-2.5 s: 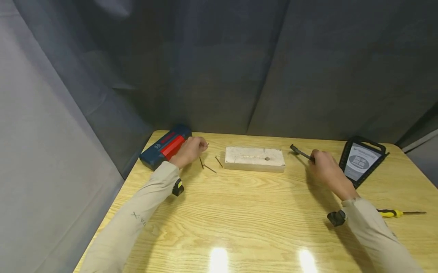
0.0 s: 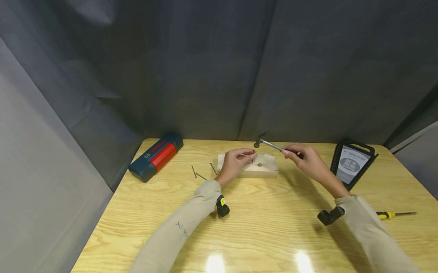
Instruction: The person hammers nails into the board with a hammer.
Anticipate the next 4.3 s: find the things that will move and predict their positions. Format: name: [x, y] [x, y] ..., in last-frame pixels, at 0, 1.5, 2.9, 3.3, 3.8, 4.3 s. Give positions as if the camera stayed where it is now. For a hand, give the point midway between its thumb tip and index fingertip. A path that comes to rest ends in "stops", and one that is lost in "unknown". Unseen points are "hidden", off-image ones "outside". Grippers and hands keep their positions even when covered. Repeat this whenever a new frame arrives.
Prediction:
small claw hammer with black grip: [277, 148] [278, 145] [277, 149] [276, 150] [283, 137] [278, 151]

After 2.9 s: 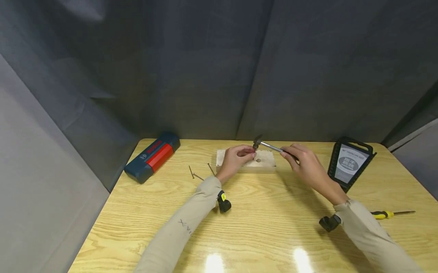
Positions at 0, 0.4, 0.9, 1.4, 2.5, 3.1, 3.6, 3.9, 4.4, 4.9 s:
small claw hammer with black grip: [275, 149] [275, 150] [281, 136] [277, 151] [276, 149] [276, 150] [276, 150] [276, 149] [276, 148] [276, 158]

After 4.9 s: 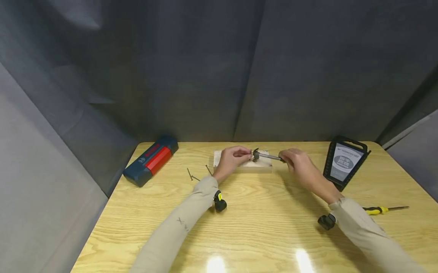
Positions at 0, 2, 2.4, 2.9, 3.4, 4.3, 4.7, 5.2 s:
small claw hammer with black grip: [273, 158] hidden [272, 148] [271, 149] [276, 137] [280, 148] [281, 156] [277, 146]
left hand: [257, 155] [258, 153] [258, 153] [257, 153] [257, 153] [256, 153] [244, 150] [215, 153]

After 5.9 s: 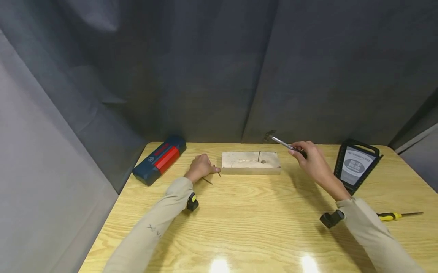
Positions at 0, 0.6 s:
thin metal nail: [218, 172] [210, 166]

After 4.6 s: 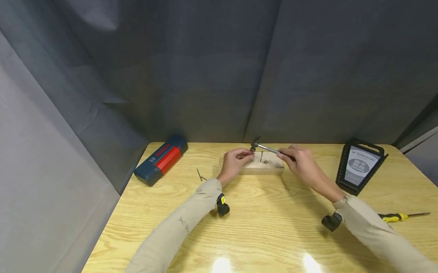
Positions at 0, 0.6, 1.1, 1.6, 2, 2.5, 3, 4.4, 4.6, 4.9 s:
small claw hammer with black grip: [273, 151] [284, 128] [277, 144] [273, 148] [272, 150] [280, 136] [274, 148] [284, 130] [273, 152] [279, 144]
right hand: [283, 153] [289, 138] [284, 148] [282, 151] [280, 151] [286, 144] [282, 151] [288, 139] [284, 151] [287, 147]

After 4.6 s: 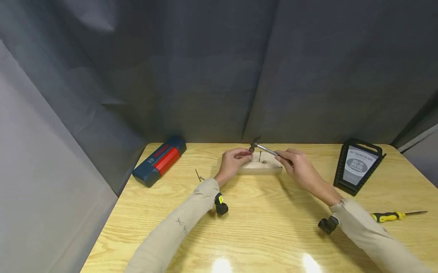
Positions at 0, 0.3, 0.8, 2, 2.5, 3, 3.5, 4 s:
small claw hammer with black grip: [271, 152] [277, 144] [270, 151] hidden [272, 149] [270, 150] [271, 148] [271, 154]

